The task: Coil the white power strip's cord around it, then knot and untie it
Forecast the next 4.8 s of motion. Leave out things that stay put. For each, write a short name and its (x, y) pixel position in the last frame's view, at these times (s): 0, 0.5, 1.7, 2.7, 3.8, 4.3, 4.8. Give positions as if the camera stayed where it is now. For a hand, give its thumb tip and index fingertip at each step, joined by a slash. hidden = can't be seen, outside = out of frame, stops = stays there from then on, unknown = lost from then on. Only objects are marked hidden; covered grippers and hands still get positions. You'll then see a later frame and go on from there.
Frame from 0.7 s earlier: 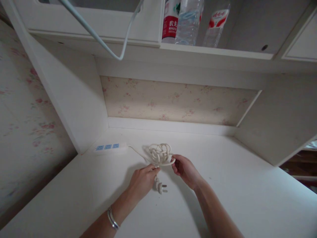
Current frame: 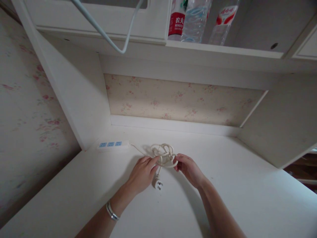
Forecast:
white power strip cord with plug: (163, 157) (168, 166) (171, 163) (167, 170) (165, 171) (164, 171) (163, 171)
left hand: (157, 167)/(161, 158) (159, 171)/(164, 170) (167, 160)/(170, 161) (164, 163)/(167, 164) (164, 164)/(165, 165) (162, 163)/(164, 165) (161, 162)/(164, 165)
right hand: (176, 157)/(175, 163) (169, 161)/(171, 150) unknown

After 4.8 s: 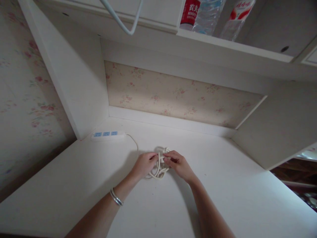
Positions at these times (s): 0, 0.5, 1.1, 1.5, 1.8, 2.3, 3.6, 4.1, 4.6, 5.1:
white power strip cord with plug: (160, 165) (160, 165) (171, 169) (172, 171) (172, 170) (171, 167) (165, 162) (169, 160) (164, 152) (163, 155)
left hand: (159, 156)/(162, 160) (155, 150)/(157, 150) (152, 150)/(151, 144) (155, 156)/(158, 151) (153, 156)/(156, 155) (155, 150)/(154, 146) (158, 155)/(161, 153) (162, 163)/(163, 152) (156, 154)/(159, 147) (156, 151)/(159, 151)
right hand: (166, 159)/(163, 155) (170, 156)/(164, 153) (184, 149)/(182, 150) (182, 150)/(183, 148) (181, 158)/(179, 152) (179, 167)/(174, 166) (174, 150)/(172, 151) (181, 154)/(180, 152) (163, 165)/(159, 160) (167, 162)/(168, 153)

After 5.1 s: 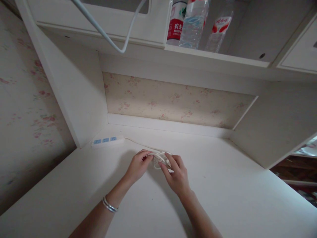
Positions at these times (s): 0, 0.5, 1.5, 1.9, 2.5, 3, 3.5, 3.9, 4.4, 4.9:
white power strip cord with plug: (159, 158) (161, 160) (164, 161) (165, 162) (164, 159) (162, 158) (159, 162) (158, 158) (157, 161) (158, 161)
left hand: (153, 155)/(156, 155) (149, 152)/(149, 155) (152, 155)/(153, 152) (153, 157)/(154, 154) (149, 157)/(155, 157) (152, 158)/(150, 150) (152, 157)/(153, 160) (153, 156)/(155, 156) (155, 160)/(157, 159) (156, 160)/(156, 164)
right hand: (163, 166)/(164, 156) (176, 157)/(172, 156) (177, 158)/(175, 160) (194, 154)/(189, 162) (204, 152)/(199, 156) (201, 152)/(197, 153) (192, 152)/(190, 151) (186, 154)/(185, 153) (176, 157)/(175, 155) (166, 159)/(161, 166)

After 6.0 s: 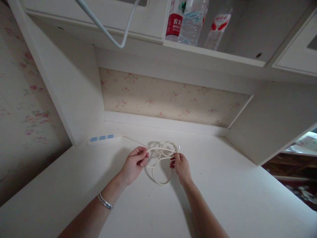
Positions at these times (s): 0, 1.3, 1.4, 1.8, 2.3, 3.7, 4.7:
left hand: (146, 151)/(147, 152) (155, 160)/(155, 164) (156, 162)/(155, 167) (159, 168)/(160, 171) (161, 164)/(168, 176) (143, 153)/(141, 159) (158, 163)/(160, 167)
right hand: (176, 153)/(172, 156) (175, 153)/(173, 155) (176, 153)/(173, 154) (177, 151)/(173, 154) (165, 154)/(162, 154) (185, 149)/(184, 153) (179, 151)/(177, 150)

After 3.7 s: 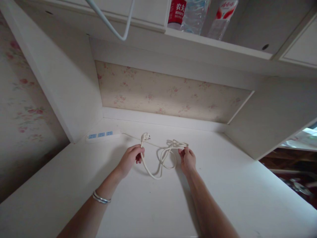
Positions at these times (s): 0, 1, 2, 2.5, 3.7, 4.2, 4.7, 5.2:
white power strip cord with plug: (166, 152) (165, 156) (169, 158) (169, 165) (167, 154) (168, 155) (172, 149) (174, 149)
left hand: (144, 149)/(143, 156) (159, 159)/(162, 164) (166, 166)/(161, 165) (166, 166)/(163, 168) (144, 150)/(145, 146) (169, 192)/(167, 189) (148, 151)/(150, 154) (150, 157)/(153, 161)
right hand: (186, 145)/(185, 149) (180, 147)/(178, 147) (178, 147)/(177, 149) (179, 152)/(180, 155) (182, 149)/(181, 145) (184, 147)/(183, 147) (194, 144)/(191, 145) (196, 144)/(193, 142)

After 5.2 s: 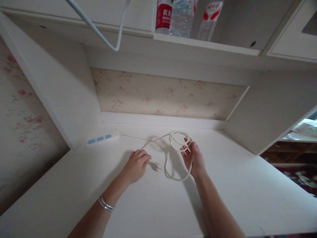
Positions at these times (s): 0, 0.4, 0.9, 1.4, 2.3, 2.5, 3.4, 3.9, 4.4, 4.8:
white power strip cord with plug: (171, 149) (170, 149) (157, 161) (154, 159) (155, 159) (157, 160) (159, 162) (155, 165) (160, 170) (160, 167)
left hand: (148, 159)/(152, 162) (143, 161)/(150, 160) (148, 150)/(151, 155) (150, 153)/(151, 154) (138, 147)/(140, 151) (137, 147)/(139, 152) (142, 156)/(146, 152) (145, 153)/(148, 152) (144, 154)/(146, 149) (146, 155)/(149, 150)
right hand: (193, 143)/(190, 142) (189, 144)/(186, 145) (171, 154)/(168, 156) (163, 156)/(159, 147) (166, 148)/(166, 148) (171, 146)/(174, 155) (180, 147)/(175, 141) (160, 149)/(153, 139) (150, 161)/(155, 158) (157, 151)/(160, 154)

